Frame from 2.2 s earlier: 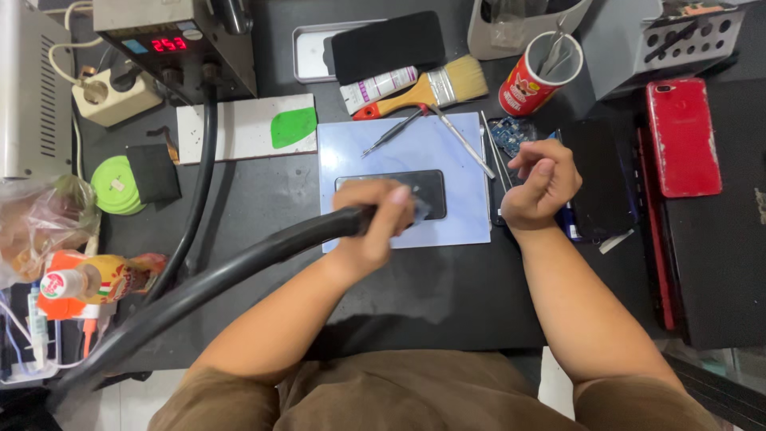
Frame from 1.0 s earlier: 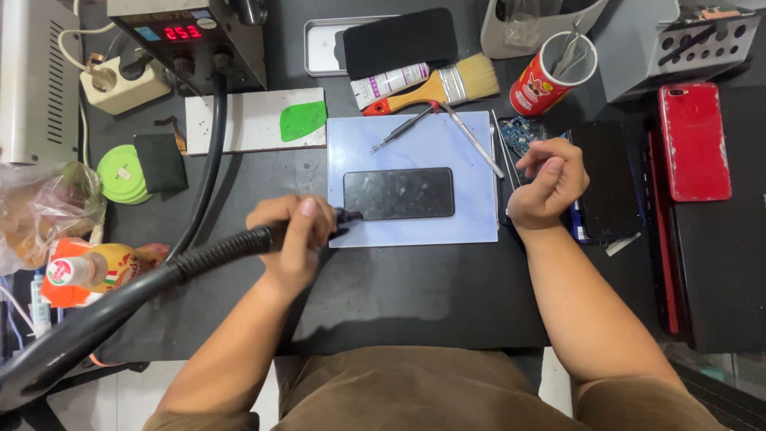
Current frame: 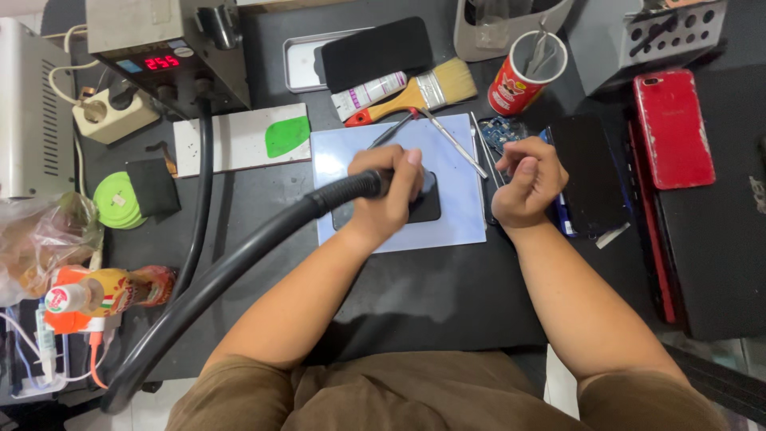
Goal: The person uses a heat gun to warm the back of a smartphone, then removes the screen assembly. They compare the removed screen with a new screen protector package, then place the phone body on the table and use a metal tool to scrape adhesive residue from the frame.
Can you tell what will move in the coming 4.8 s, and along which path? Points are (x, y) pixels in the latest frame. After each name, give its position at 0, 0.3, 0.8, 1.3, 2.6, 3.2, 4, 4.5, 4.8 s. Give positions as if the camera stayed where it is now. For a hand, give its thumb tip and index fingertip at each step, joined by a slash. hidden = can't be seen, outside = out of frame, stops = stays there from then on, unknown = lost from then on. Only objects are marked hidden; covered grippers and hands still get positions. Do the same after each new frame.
black heat gun wand with hose: (381, 182) (326, 243) (218, 241) (284, 215) (278, 244) (248, 231) (157, 226) (166, 205) (176, 144)
left hand: (417, 152)/(403, 189) (372, 210)/(362, 245) (258, 194)/(263, 229) (336, 170)/(339, 204) (353, 187)/(340, 210) (326, 167)/(323, 193) (250, 148)/(258, 180) (251, 236)/(137, 115) (325, 249)/(260, 195)
right hand: (527, 154)/(512, 147) (529, 157)/(514, 147) (531, 158)/(513, 149) (530, 159)/(514, 150) (523, 157)/(504, 149) (520, 160)/(502, 154) (515, 159)/(497, 156) (310, 174)/(267, 167) (234, 145)/(217, 139)

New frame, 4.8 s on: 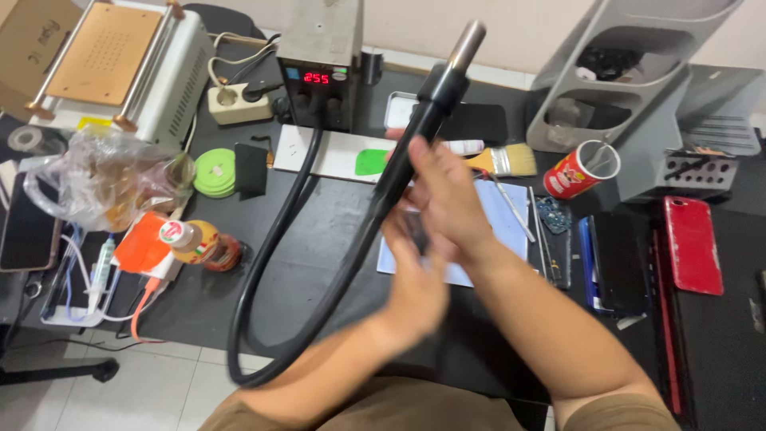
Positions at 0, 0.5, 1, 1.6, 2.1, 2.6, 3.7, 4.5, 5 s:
black heat gun wand with hose: (425, 126) (390, 111) (371, 74) (370, 74) (377, 88) stops
black smartphone with exposed back: (409, 227) (409, 227) (409, 227) (409, 227) (435, 224) (438, 219) (421, 202) (432, 207) (419, 187)
left hand: (453, 237)/(401, 188) (399, 185)/(366, 144) (370, 126)/(359, 96) (373, 124)/(355, 95) (375, 142)/(350, 114) (439, 207)/(421, 174) (412, 186)/(458, 196) (413, 196)/(452, 200) (386, 181)/(431, 177)
right hand: (418, 144)/(391, 138) (391, 123)/(380, 121) (366, 110)/(372, 82) (459, 204)/(461, 188) (454, 258)/(447, 193) (455, 261)/(454, 217) (449, 235)/(459, 206) (432, 243)/(453, 206) (448, 242)/(460, 220)

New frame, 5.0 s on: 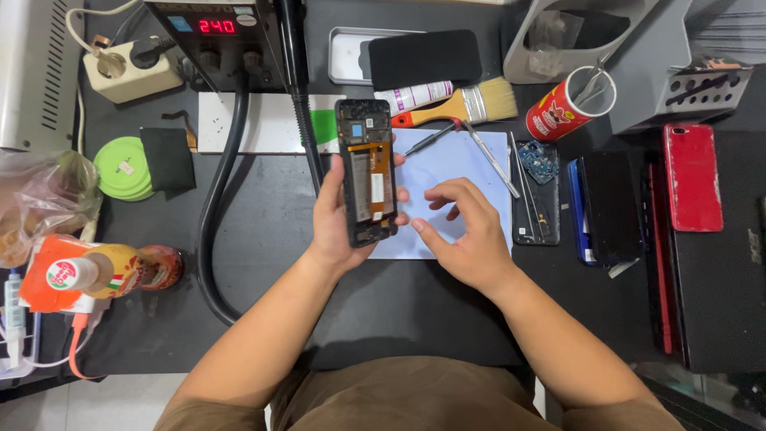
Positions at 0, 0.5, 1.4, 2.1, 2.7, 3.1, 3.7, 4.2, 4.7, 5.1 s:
black smartphone with exposed back: (367, 172) (371, 174) (380, 176) (382, 177) (375, 181) (386, 174) (386, 173) (382, 165) (369, 160) (339, 153)
left hand: (330, 158)/(387, 143) (337, 160)/(399, 144) (366, 165)/(402, 155) (374, 168)/(405, 165) (364, 169)/(388, 147) (381, 175)/(374, 144) (388, 175)/(379, 145) (368, 161)/(371, 145) (355, 155)/(363, 145) (327, 145)/(336, 142)
right hand: (417, 223)/(428, 195) (406, 243)/(421, 213) (399, 236)/(395, 226) (399, 238)/(397, 229) (382, 253)/(398, 221) (405, 229)/(414, 207) (410, 227)/(421, 205) (428, 224)/(445, 198) (433, 205)/(446, 184) (459, 110)/(465, 108)

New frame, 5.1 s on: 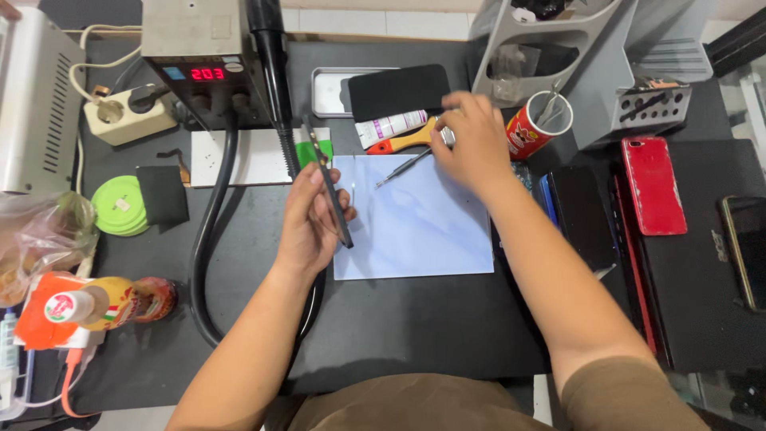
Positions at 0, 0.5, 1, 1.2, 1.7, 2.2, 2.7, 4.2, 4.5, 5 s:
black smartphone with exposed back: (327, 182) (331, 186) (336, 185) (335, 184) (332, 187) (331, 187) (339, 181) (369, 191) (368, 193) (376, 200)
plain black phone-shaped sheet: (399, 92) (385, 82) (375, 69) (374, 67) (359, 35) (364, 150) stops
black and gold Super Z screen protector card: hidden hidden hidden hidden hidden (379, 113) (448, 162) (476, 202) (482, 209) (484, 206)
left hand: (315, 175)/(324, 172) (319, 178)/(329, 173) (323, 178)/(331, 167) (323, 179)/(330, 167) (319, 181)/(325, 170) (321, 183)/(327, 170) (350, 188)/(352, 167) (387, 194)/(378, 179) (388, 195)/(378, 184) (405, 213)/(386, 187)
right hand: (436, 137)/(441, 135) (427, 110)/(420, 92) (431, 92)/(416, 85) (425, 88)/(417, 85) (428, 63)/(430, 55) (423, 100)/(425, 96) (410, 200)/(415, 181) (418, 216)/(417, 210) (420, 219)/(420, 212) (424, 227)/(422, 218)

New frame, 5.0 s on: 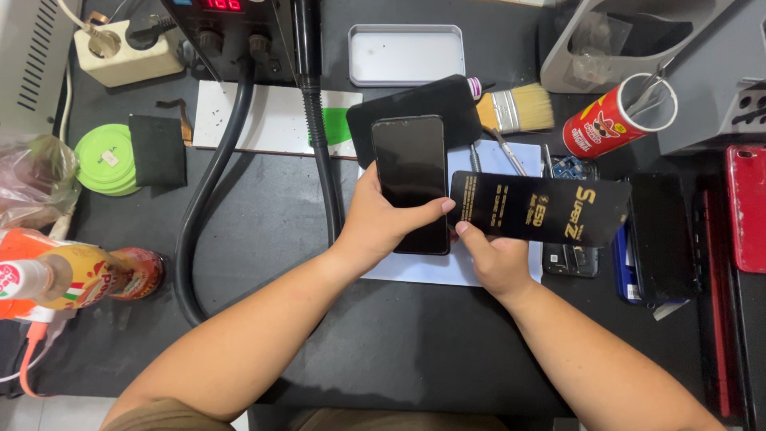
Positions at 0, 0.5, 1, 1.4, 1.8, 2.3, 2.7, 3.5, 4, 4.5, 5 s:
black and gold Super Z screen protector card: (540, 208) (547, 199) (554, 183) (546, 158) (550, 165) (548, 166) (545, 172) (550, 172) (553, 187) (546, 176) (544, 177)
left hand: (446, 205)/(426, 170) (441, 196)/(422, 164) (446, 202)/(425, 167) (428, 184)/(422, 166) (429, 186)/(428, 170) (430, 185)/(434, 177) (435, 190)/(436, 185) (435, 189)/(434, 180) (437, 191)/(437, 183) (439, 192)/(437, 187) (435, 188)/(434, 182)
right hand: (461, 223)/(460, 213) (468, 215)/(462, 209) (457, 209)/(462, 210) (464, 207)/(464, 211) (460, 212)/(467, 210) (458, 212)/(463, 211) stops

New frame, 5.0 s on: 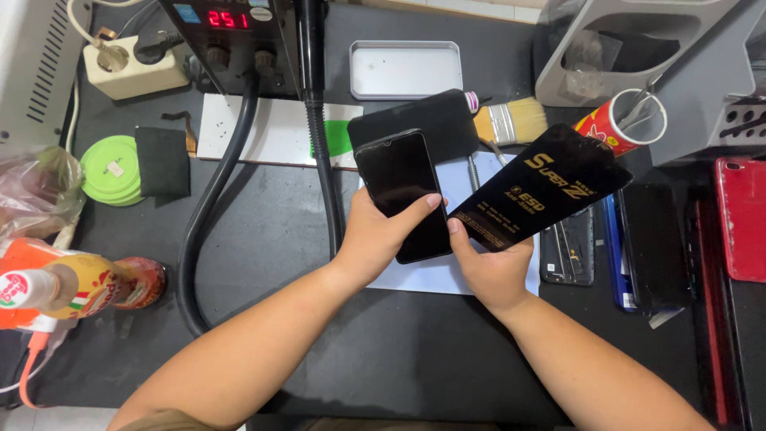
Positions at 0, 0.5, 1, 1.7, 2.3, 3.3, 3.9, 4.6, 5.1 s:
black smartphone with exposed back: (405, 195) (401, 193) (401, 196) (420, 214) (427, 225) (420, 219) stops
black and gold Super Z screen protector card: (539, 189) (516, 224) (518, 216) (527, 175) (535, 176) (528, 173) (516, 180) (509, 172) (480, 172)
left hand: (433, 200)/(432, 194) (435, 204)/(434, 200) (438, 207)/(434, 201) (459, 243)/(426, 173) (457, 252)/(414, 174) (448, 241)/(411, 163) stops
right hand: (451, 225)/(460, 219) (447, 222)/(453, 218) (446, 226)/(452, 219) (465, 223)/(456, 224) (466, 223)/(460, 215) (459, 225)/(459, 219) (448, 230)/(448, 224) (457, 229)/(452, 222) (465, 233)/(459, 220)

